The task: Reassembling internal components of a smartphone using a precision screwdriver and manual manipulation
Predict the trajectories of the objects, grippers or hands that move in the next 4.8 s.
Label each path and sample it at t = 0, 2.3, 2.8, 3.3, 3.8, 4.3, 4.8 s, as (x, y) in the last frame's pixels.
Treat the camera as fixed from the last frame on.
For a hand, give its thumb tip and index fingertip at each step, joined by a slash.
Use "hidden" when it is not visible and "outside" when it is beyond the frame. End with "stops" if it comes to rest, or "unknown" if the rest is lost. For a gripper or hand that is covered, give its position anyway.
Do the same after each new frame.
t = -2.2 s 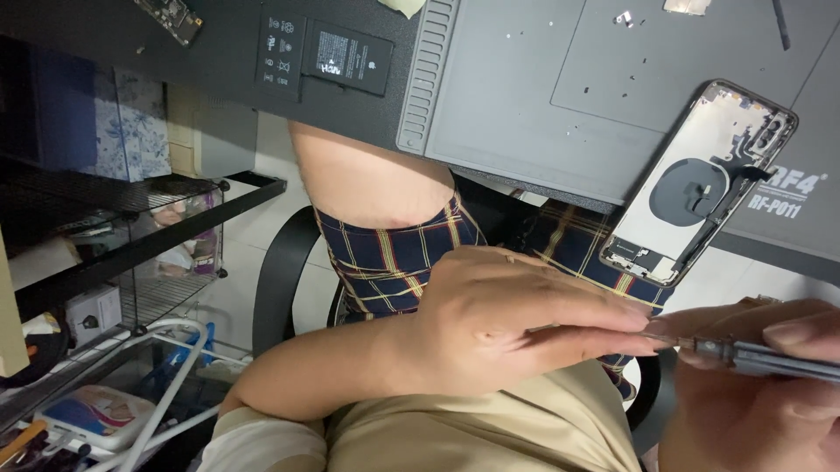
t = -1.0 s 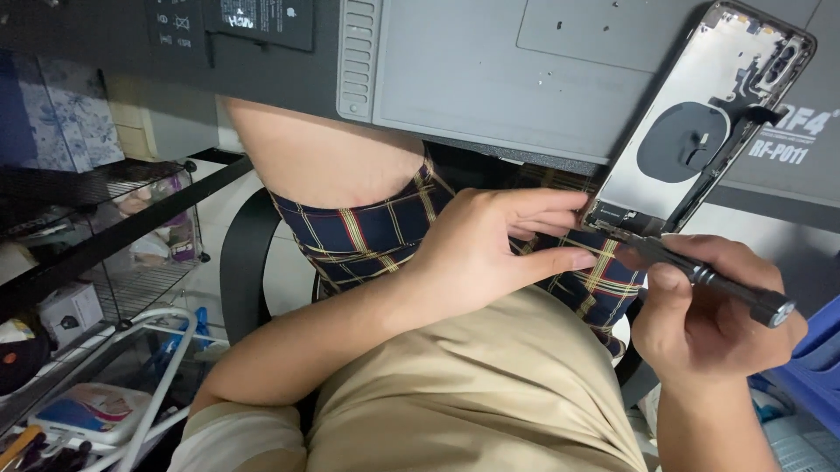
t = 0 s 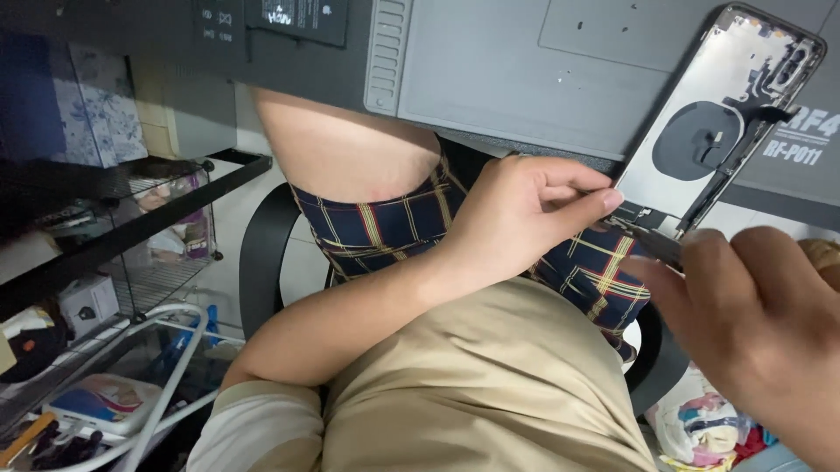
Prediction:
precision screwdriver: (667, 249) hidden outside (707, 129) outside outside outside
left hand: (617, 200)/(621, 195) (601, 208)/(600, 197) (568, 204)/(582, 201) (526, 211)/(493, 224) (717, 282)/(752, 216) (734, 276)/(774, 244) (740, 322)/(782, 299)
right hand: (631, 274)/(735, 298) (640, 164)/(637, 188) outside (638, 133)/(677, 92) outside outside outside

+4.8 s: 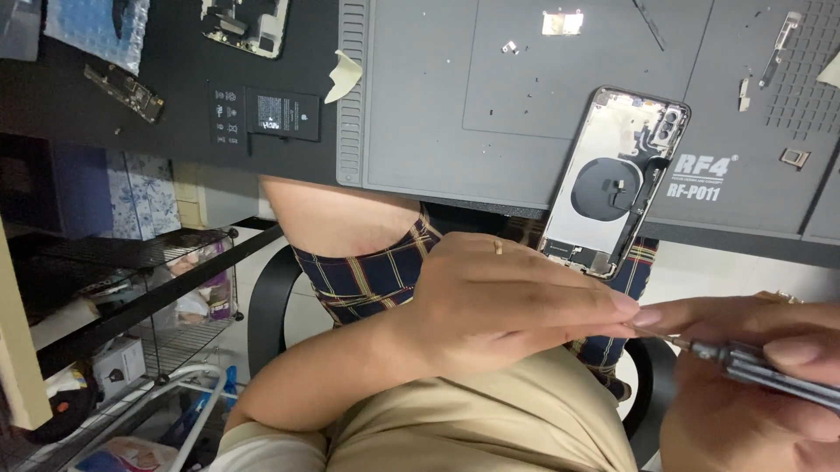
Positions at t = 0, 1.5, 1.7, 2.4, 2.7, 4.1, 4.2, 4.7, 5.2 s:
precision screwdriver: (759, 367) (669, 317) (661, 313) (660, 319) (639, 318) (593, 289) (585, 296) (593, 293) (541, 36)
left hand: (618, 335)/(625, 311) (542, 274)/(547, 235) (546, 242)/(545, 269) (554, 248)/(556, 272) (554, 247)/(522, 274) (547, 248)/(544, 271) (546, 249)/(538, 275) (550, 251)/(561, 261) (541, 264)/(559, 244)
right hand: (823, 397)/(778, 348) (634, 312)/(653, 294) (631, 309)/(654, 290) (625, 308)/(647, 295) (606, 309)/(620, 287) (592, 310)/(626, 315) (575, 309)/(630, 323) (577, 325)/(595, 292) (501, 56)/(512, 43)

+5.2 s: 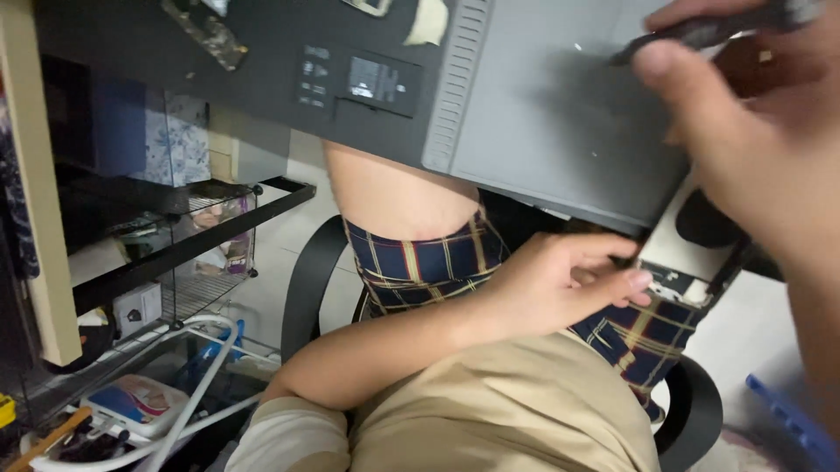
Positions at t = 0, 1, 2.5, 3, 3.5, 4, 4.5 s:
precision screwdriver: (709, 29) (786, 144) outside outside outside outside (803, 368)
open smartphone housing: (709, 216) (730, 200) (730, 200) (730, 200) (730, 200) (730, 200) (744, 207)
left hand: (640, 283)/(651, 261) (584, 275)/(552, 270) (748, 374)/(767, 340) (737, 372)/(763, 347) (747, 370)/(766, 335) (604, 249)/(572, 291) (668, 257)/(635, 289)
right hand: (653, 46)/(665, 32) (758, 140)/(740, 132) outside outside outside outside (768, 358)/(779, 339)

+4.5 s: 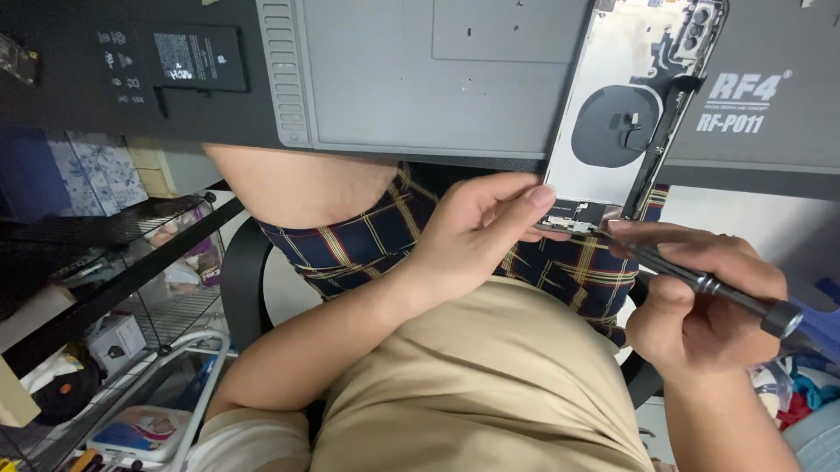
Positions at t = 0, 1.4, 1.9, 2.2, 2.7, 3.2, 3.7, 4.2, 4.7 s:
precision screwdriver: (702, 282) (633, 262) (634, 264) (636, 265) (667, 108) outside outside outside (770, 99)
open smartphone housing: (629, 115) (628, 118) (633, 117) (629, 120) (636, 108) (618, 126) (612, 139) (615, 137) (632, 130)
left hand: (547, 192)/(526, 233) (548, 201)/(541, 208) (547, 196)/(529, 212) (547, 194)/(515, 217) (554, 192)/(560, 180) (542, 203)/(549, 217) (528, 208)/(552, 198) (532, 211)/(553, 199) (559, 219)/(571, 207)
right hand: (665, 279)/(681, 254) (622, 290)/(678, 275) (605, 288)/(694, 314) (608, 285)/(672, 264) (756, 301)/(784, 256) outside outside outside (736, 141)/(734, 148)

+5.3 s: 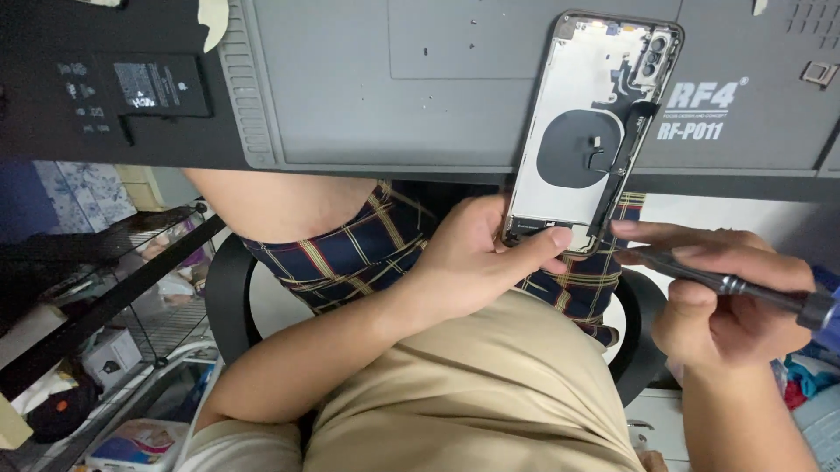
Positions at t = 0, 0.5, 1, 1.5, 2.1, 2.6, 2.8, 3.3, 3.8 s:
precision screwdriver: (726, 285) (702, 295) (693, 295) (694, 294) (693, 296) (689, 295) (683, 297) stops
right hand: (683, 285)/(700, 258) (660, 285)/(664, 264) (655, 289)/(666, 266) (656, 285)/(668, 267) (654, 289)/(666, 269) (650, 288)/(664, 269) (642, 293)/(660, 269) (644, 276)/(655, 258) (640, 278)/(656, 261)

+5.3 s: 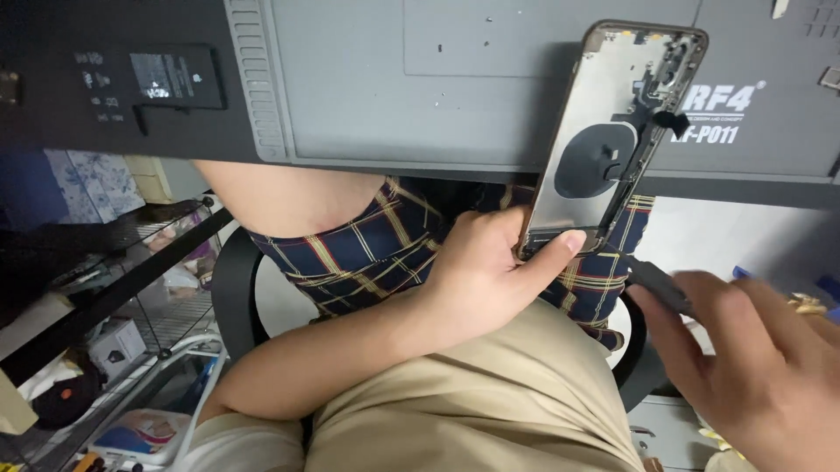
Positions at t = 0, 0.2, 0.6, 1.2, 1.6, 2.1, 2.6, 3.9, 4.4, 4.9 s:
precision screwdriver: (667, 288) (663, 287) (676, 284) (659, 284) (718, 320) (776, 340) (772, 319) hidden hidden (754, 346)
open smartphone housing: (612, 142) (609, 143) (608, 142) (608, 144) (606, 144) (608, 143) (606, 146) (585, 157) (599, 144) (606, 141)
left hand: (573, 238)/(557, 247) (572, 236)/(554, 250) (572, 232)/(564, 238) (573, 234)/(568, 239) (578, 237)/(585, 230) (563, 223)/(552, 246) (536, 211)/(572, 223) (538, 280)/(539, 255) (540, 268)/(554, 231) (501, 304)/(482, 272)
right hand: (640, 296)/(699, 303) (634, 294)/(689, 286) (635, 286)/(709, 308) (628, 279)/(694, 313) (683, 324)/(699, 293) (741, 348)/(763, 316) (784, 314)/(741, 296) unknown

